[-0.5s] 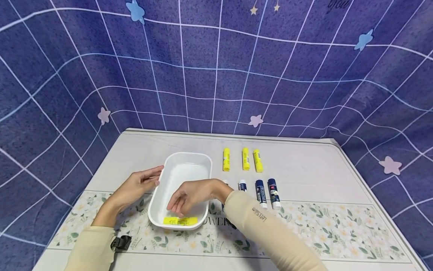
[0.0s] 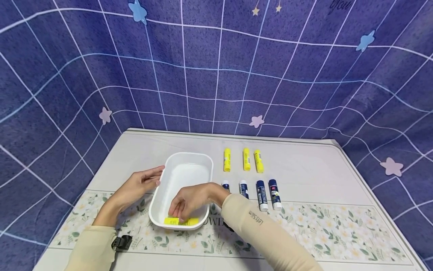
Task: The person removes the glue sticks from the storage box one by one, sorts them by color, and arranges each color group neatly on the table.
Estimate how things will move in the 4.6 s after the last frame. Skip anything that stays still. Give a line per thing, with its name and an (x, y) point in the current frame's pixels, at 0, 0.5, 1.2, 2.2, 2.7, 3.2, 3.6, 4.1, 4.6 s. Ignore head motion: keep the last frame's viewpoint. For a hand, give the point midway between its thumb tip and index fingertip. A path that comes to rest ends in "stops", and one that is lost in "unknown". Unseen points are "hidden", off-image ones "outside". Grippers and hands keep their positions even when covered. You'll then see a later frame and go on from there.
yellow glue stick: (181, 221) (182, 221) (180, 219) (187, 185) (201, 168) (223, 153) (241, 148) (253, 145) (266, 145)
right hand: (171, 220) (171, 223) (168, 219) (176, 182) (191, 163) (215, 147) (233, 142) (247, 139) (260, 139)

